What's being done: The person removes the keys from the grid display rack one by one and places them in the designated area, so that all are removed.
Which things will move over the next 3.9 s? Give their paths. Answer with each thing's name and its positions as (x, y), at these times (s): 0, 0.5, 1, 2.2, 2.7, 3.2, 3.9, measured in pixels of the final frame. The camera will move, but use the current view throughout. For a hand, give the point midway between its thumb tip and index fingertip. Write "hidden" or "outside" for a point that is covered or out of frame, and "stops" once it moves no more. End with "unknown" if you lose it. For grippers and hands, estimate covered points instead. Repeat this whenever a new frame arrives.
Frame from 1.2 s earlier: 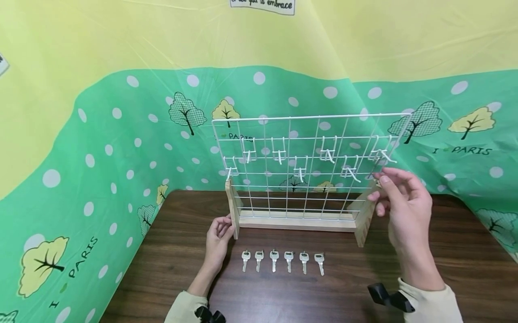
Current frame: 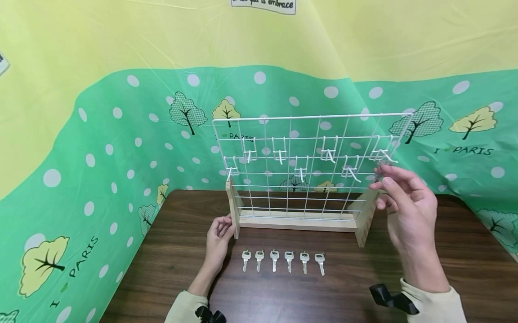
silver key with small ring: (378, 179) (384, 182) (378, 187) (363, 202) (352, 216) (349, 225) (341, 247)
right hand: (393, 173) (400, 177) (399, 179) (376, 195) (367, 209) (357, 219) (352, 238)

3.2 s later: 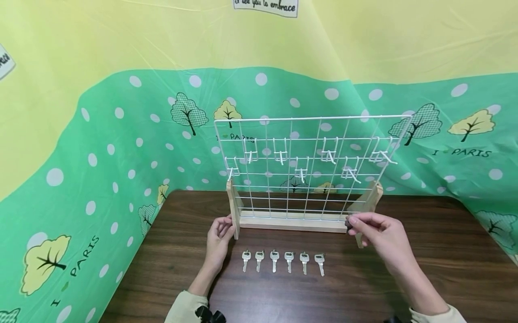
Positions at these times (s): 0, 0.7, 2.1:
silver key with small ring: (349, 225) (341, 247) (336, 263)
right hand: (357, 220) (351, 238) (343, 257)

